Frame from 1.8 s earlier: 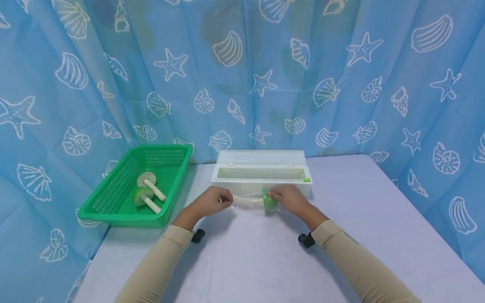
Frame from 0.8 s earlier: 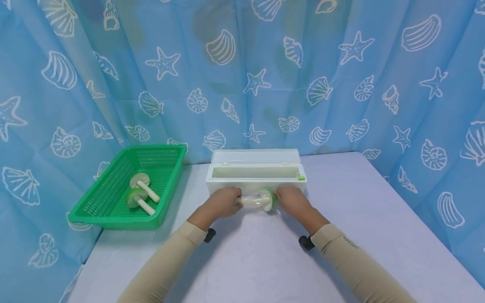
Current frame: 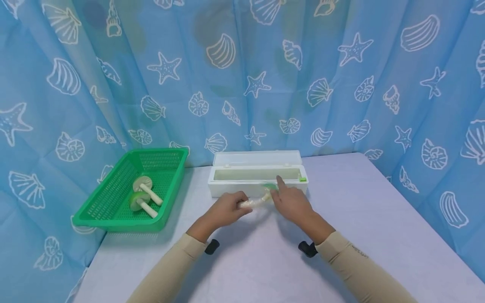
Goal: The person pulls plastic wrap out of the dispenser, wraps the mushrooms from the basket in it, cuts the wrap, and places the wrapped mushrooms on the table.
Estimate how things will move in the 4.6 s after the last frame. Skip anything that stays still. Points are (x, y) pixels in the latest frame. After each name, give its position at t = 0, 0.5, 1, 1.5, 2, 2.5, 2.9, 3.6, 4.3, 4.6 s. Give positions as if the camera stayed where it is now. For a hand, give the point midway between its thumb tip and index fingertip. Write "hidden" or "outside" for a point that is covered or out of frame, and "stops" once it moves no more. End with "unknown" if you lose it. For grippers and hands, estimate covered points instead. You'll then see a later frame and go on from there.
green-capped mushroom in plastic wrap: (261, 199) (263, 189) (267, 196) (263, 194) (262, 196) (259, 197) (266, 193) (262, 200) stops
left hand: (253, 204) (247, 196) (254, 199) (250, 199) (257, 199) (256, 200) (259, 208) (262, 217) (258, 222) (262, 218)
right hand: (279, 182) (284, 171) (273, 172) (267, 174) (263, 175) (260, 177) (268, 173) (264, 180) (257, 187) (264, 180)

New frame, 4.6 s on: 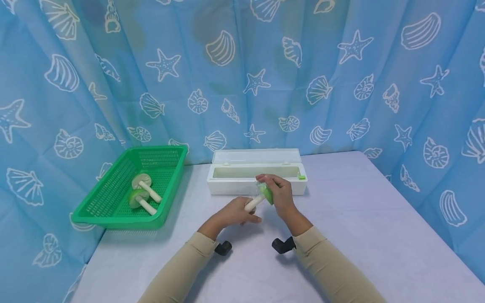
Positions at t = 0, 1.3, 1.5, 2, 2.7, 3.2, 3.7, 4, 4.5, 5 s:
green-capped mushroom in plastic wrap: (261, 197) (263, 202) (267, 199) (261, 182) (268, 182) (274, 186) (297, 185) (307, 185) (299, 171) (326, 176)
left hand: (261, 216) (260, 213) (258, 209) (258, 203) (258, 207) (250, 202) (223, 186) (216, 183) (217, 180) (215, 176)
right hand: (263, 178) (267, 183) (271, 179) (278, 172) (274, 175) (280, 177) (302, 177) (312, 176) (305, 165) (329, 168)

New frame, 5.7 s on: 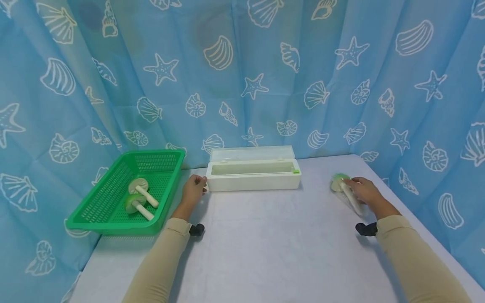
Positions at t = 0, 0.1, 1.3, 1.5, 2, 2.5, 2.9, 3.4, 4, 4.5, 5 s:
left hand: (210, 178) (209, 177) (217, 173) (216, 174) (217, 174) (216, 174) (218, 172) (229, 171) (229, 170) stops
right hand: (349, 178) (350, 177) (299, 170) (295, 171) (253, 179) (218, 179) (239, 177) (282, 166) (280, 166) (281, 164) (284, 164)

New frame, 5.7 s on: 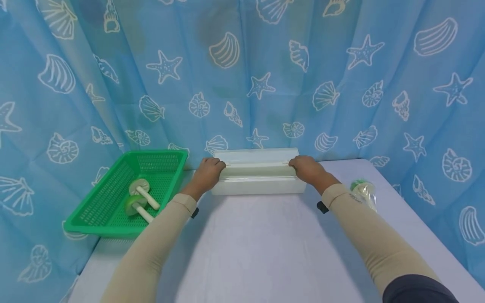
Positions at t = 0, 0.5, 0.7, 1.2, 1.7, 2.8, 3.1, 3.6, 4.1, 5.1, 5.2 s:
clear plastic wrap sheet: (258, 167) (257, 167) (258, 166) (258, 161) (257, 161) (259, 153) (260, 149) (261, 140) (260, 137) stops
left hand: (227, 167) (226, 157) (227, 154) (227, 150) (224, 155) (223, 147) (223, 140) (225, 124) (221, 118) (218, 110) (218, 111)
right hand: (293, 166) (295, 152) (297, 155) (299, 152) (295, 149) (304, 139) (305, 132) (306, 121) (310, 115) (316, 105) (318, 107)

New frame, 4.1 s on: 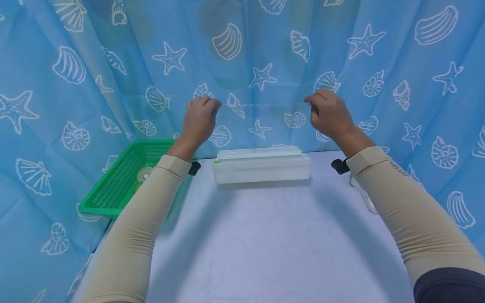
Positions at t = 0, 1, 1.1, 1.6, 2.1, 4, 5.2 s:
clear plastic wrap sheet: (262, 128) (262, 125) (262, 125) (263, 127) (262, 129) (262, 214) (262, 214)
left hand: (225, 108) (222, 100) (222, 101) (218, 101) (215, 107) unknown
right hand: (310, 104) (316, 95) (317, 96) (322, 95) (328, 100) unknown

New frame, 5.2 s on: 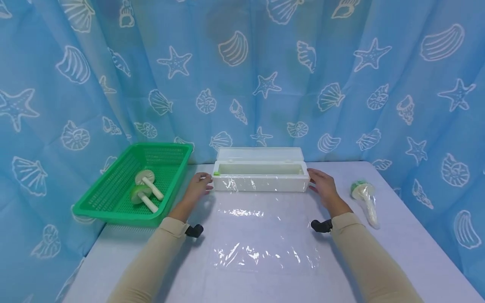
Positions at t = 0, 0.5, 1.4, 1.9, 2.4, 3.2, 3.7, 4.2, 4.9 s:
green-capped mushroom with white stem: (149, 182) (149, 182) (148, 173) (148, 169) (169, 142) (233, 170) (263, 203) (273, 225) (273, 237)
left hand: (215, 174) (183, 161) unknown
right hand: (310, 170) (308, 167) (308, 168) (308, 168) (308, 168) (308, 168) (308, 168) (309, 168) (312, 201)

